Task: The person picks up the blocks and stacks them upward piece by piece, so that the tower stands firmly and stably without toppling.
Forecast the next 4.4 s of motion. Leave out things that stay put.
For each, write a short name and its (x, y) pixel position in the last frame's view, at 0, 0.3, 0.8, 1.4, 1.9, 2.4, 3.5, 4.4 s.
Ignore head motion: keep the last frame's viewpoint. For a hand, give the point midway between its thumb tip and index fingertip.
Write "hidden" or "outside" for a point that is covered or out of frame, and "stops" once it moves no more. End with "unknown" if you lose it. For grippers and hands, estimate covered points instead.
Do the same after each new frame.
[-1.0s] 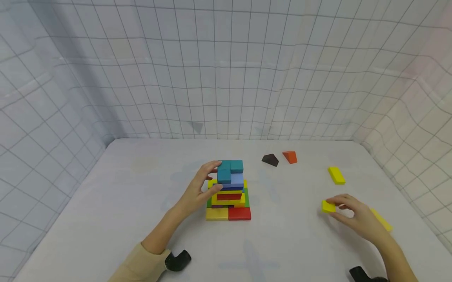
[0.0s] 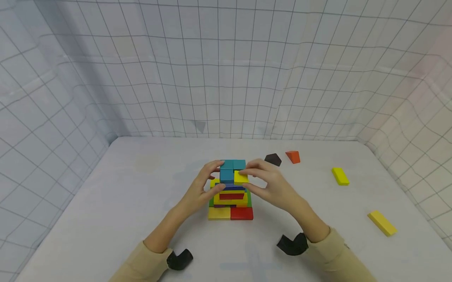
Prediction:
bright yellow rectangular block: (341, 175) (341, 175) (341, 175) (341, 175) (341, 175) (342, 176) (237, 159) (233, 161)
right hand: (235, 181) (234, 180) (233, 179) (243, 170) (325, 162) (333, 176) (236, 161) (252, 157)

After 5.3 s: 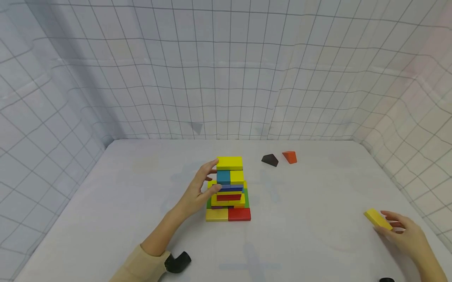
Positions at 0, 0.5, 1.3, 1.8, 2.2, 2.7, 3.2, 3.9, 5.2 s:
pale yellow rectangular block: (379, 220) (360, 209) (241, 175) (233, 175) stops
dark brown triangular block: (270, 160) (270, 160) (270, 160) (270, 160) (270, 160) (270, 160) (270, 160) (270, 159) (231, 158)
right hand: (371, 219) (355, 210) (242, 178) (233, 177) (232, 174) (231, 170) (232, 169) (262, 158) (225, 159)

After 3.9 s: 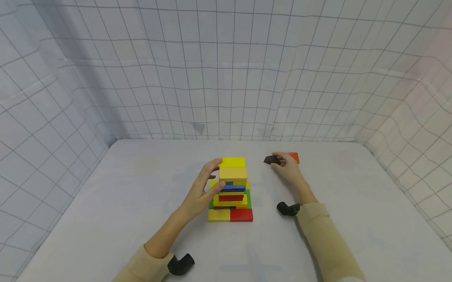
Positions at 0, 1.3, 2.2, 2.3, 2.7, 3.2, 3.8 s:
dark brown triangular block: (273, 160) (233, 158) stops
orange-red triangular block: (295, 157) (295, 157) (295, 157) (295, 157) (292, 157) (260, 143) hidden
right hand: (265, 159) (227, 159) (279, 148) (282, 152) (283, 156) (258, 147) unknown

